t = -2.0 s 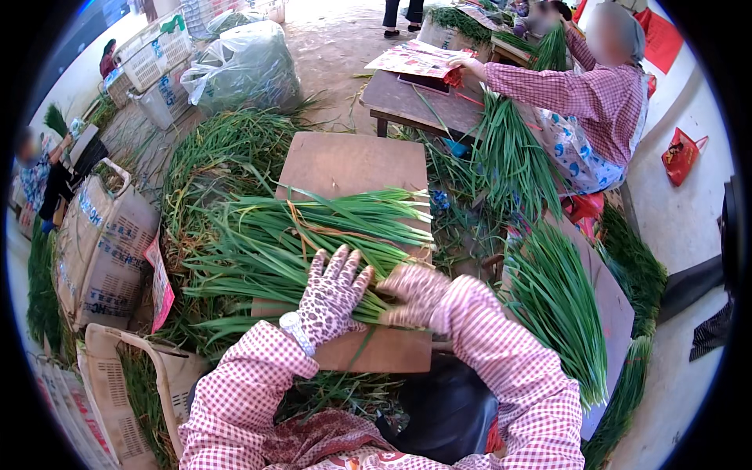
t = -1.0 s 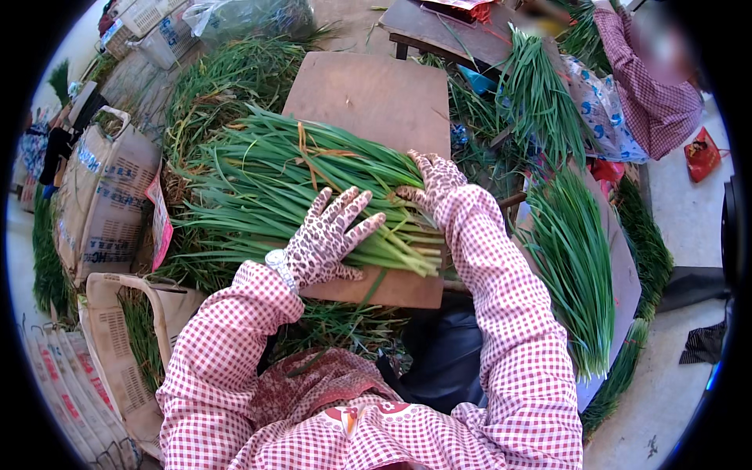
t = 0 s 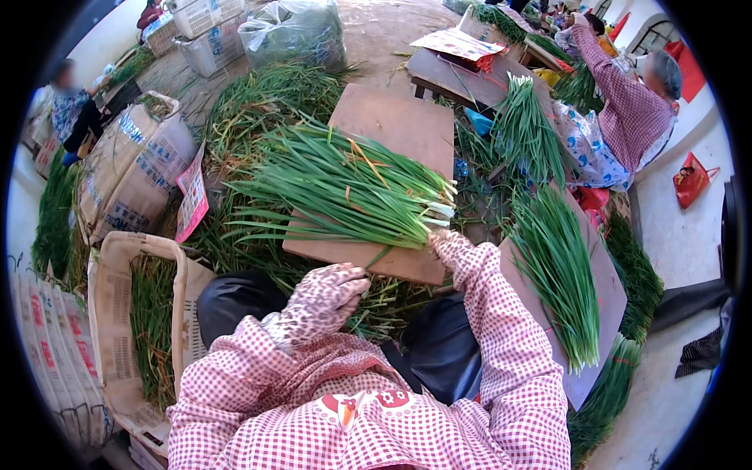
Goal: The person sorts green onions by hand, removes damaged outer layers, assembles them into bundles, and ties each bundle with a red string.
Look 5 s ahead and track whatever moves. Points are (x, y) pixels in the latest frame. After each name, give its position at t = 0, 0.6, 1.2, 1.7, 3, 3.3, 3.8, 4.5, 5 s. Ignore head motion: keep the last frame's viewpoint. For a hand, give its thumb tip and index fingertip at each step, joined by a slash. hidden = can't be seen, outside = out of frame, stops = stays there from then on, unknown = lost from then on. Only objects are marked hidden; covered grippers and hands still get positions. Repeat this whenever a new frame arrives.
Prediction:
bunch of green onions: (347, 219) (436, 174) (405, 130) (330, 241) (340, 190) (249, 127) (348, 229) (342, 243) (317, 247)
left hand: (353, 298)/(365, 281) (392, 258)/(393, 222) (394, 289)/(392, 258) (339, 281)/(357, 276) (368, 230)/(374, 227) (294, 153)/(298, 145) (347, 269)/(362, 266) (352, 292)/(352, 288) (332, 278)/(345, 278)
right hand: (428, 236)/(427, 239) (544, 188)/(534, 183) (450, 212)/(457, 193) (388, 301)/(384, 304) (428, 264)/(416, 268) (379, 358)/(385, 344) (366, 296)/(360, 294) (361, 301)/(357, 296) (361, 347)/(360, 334)

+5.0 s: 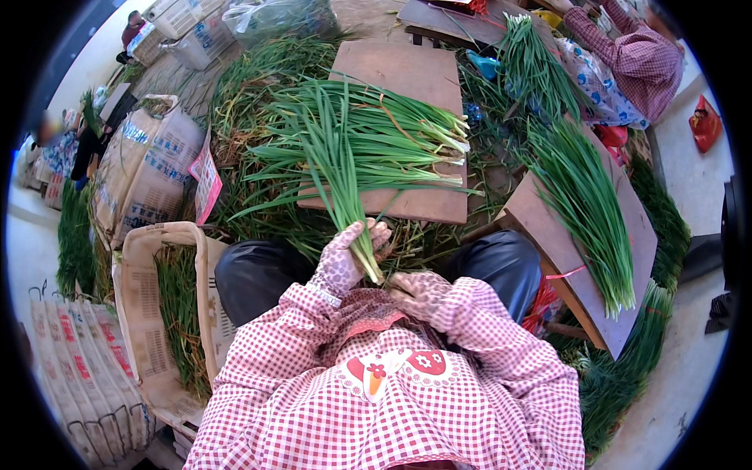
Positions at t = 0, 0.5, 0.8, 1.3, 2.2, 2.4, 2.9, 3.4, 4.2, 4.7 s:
bunch of green onions: (341, 194) (342, 189) (311, 179) (317, 166) (278, 201) (303, 210) (346, 202) (345, 196) (326, 195) (290, 203)
left hand: (358, 224)/(372, 224) (366, 227)/(380, 220) (347, 201)/(352, 197) (362, 201)/(366, 195) (338, 204)/(341, 199) (375, 234)/(377, 228) (376, 234)/(384, 232) (378, 231)/(382, 227) (363, 229)/(358, 222) (316, 240)/(318, 234)
right hand: (394, 295)/(392, 283) (378, 241)/(377, 241) (390, 227)/(387, 229) (370, 242)/(378, 224) (450, 171)/(457, 171) (428, 214)/(423, 217) (389, 259)/(383, 238) (381, 224)/(392, 226) (387, 206)/(386, 208) (416, 233)/(416, 202)

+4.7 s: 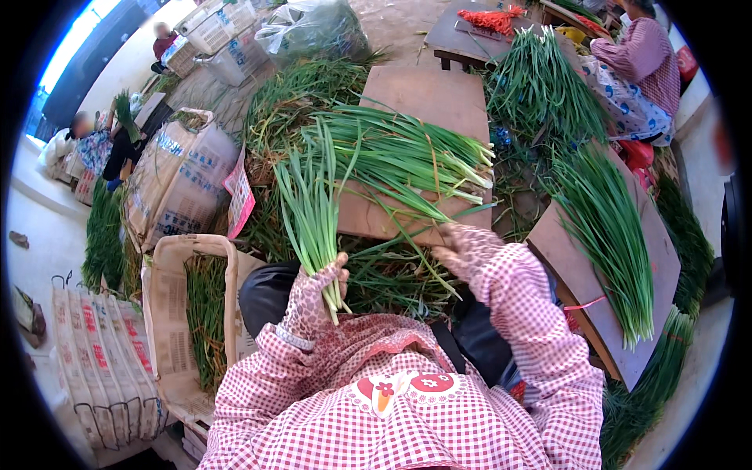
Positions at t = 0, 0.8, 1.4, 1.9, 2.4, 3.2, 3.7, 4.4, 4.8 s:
bunch of green onions: (315, 229) (339, 218) (311, 214) (344, 203) (357, 202) (299, 185) (330, 204) (272, 178) (326, 196)
left hand: (338, 265)/(340, 260) (381, 243)/(383, 229) (349, 236)/(351, 218) (390, 228)/(394, 228) (402, 239)/(404, 236) (340, 236)/(348, 229) (363, 263)/(374, 251) (326, 209)/(337, 207) (363, 246)/(364, 236)
right hand: (435, 262)/(438, 231) (398, 258)/(397, 263) (419, 225)/(421, 227) (451, 224)/(452, 222) (411, 254)/(413, 251) (405, 258)/(410, 271) (381, 279)/(380, 288) (415, 267)/(424, 252) (405, 288)/(402, 275)

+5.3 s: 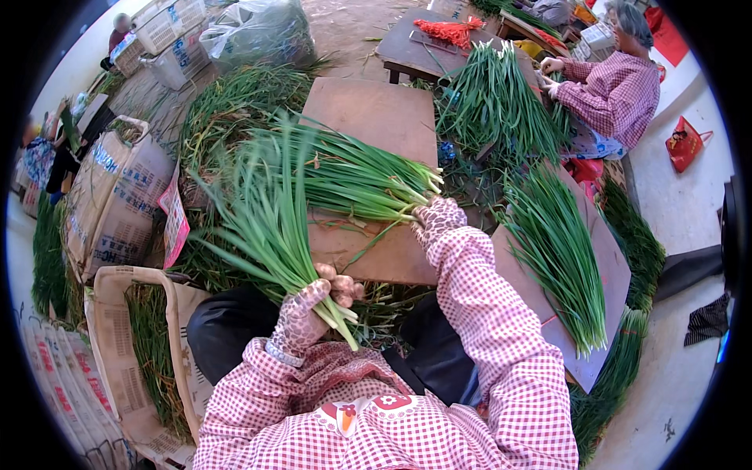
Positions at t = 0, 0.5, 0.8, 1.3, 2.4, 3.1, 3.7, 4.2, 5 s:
bunch of green onions: (280, 241) (267, 252) (294, 259) (224, 250) (238, 246) (238, 253) (272, 271) (286, 288) (222, 310)
green onion stalk: (358, 197) (321, 239) hidden hidden hidden hidden hidden hidden hidden
green onion stalk: hidden hidden hidden hidden hidden hidden (371, 176) (323, 269) hidden
left hand: (323, 288)/(327, 275) (309, 280)/(315, 282) (328, 295)/(332, 295) (269, 301)/(265, 285) (300, 282)/(299, 264) (314, 300)/(302, 276) (335, 302)/(327, 289) (330, 324)/(335, 313) (276, 354)/(267, 334)
right hand: (423, 217)/(429, 213) (387, 280)/(388, 275) (347, 349)/(342, 334) (323, 339)/(314, 315) (414, 203)/(420, 190) (409, 197)/(413, 192) (406, 230)/(401, 241) (333, 348)/(336, 337) (403, 201)/(395, 213)

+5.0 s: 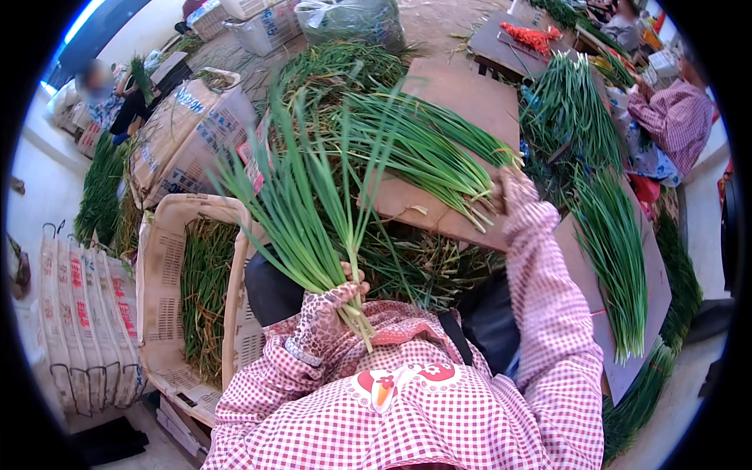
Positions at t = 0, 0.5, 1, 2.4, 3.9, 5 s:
bunch of green onions: (308, 235) (349, 223) (366, 219) (391, 195) (358, 178) (329, 161)
left hand: (352, 288)/(346, 268) (389, 286)/(385, 269) (410, 277)/(410, 261) (439, 244)/(442, 231) (398, 218)/(398, 199) (380, 212)/(384, 196)
right hand: (490, 173)/(481, 183) (415, 248)/(412, 252) (421, 265)/(422, 254) (458, 234)/(457, 214) (503, 191)/(512, 193) (495, 189)/(497, 177)

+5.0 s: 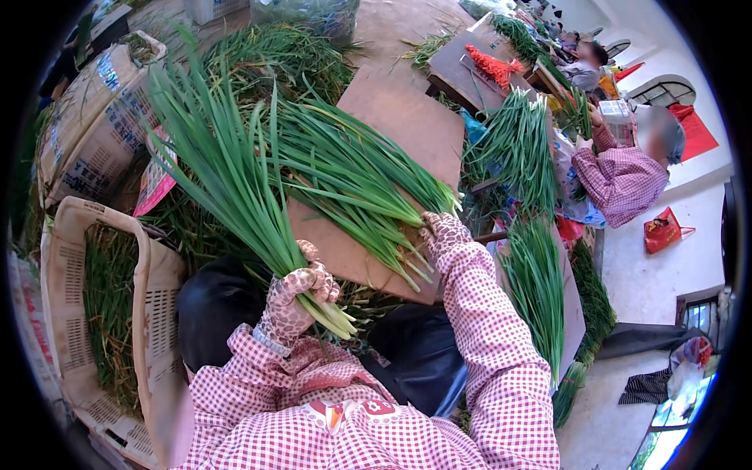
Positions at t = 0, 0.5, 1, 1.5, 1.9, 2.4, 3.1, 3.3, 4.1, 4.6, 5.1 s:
bunch of green onions: (247, 200) (255, 218) (321, 249) (255, 230) (247, 205) (288, 259) (161, 221) (81, 233) (318, 199) (333, 185) (323, 179)
left hand: (307, 276)/(311, 251) (326, 274)/(324, 247) (355, 300)/(358, 296) (325, 282)/(320, 275) (314, 265)/(311, 240) (328, 305)/(328, 300) (230, 242)/(226, 221) (169, 232)/(155, 197) (361, 265)/(362, 240) (377, 234)/(375, 221) (373, 239)/(366, 215)
right hand: (425, 230)/(429, 215) (440, 244)/(435, 245) (361, 347)/(361, 331) (349, 304)/(354, 297) (381, 342)/(375, 333) (341, 350)/(346, 328) (351, 347)/(356, 333) (368, 317)/(386, 300) (388, 248)/(400, 240) (421, 247)/(428, 241) (463, 239)/(460, 247)

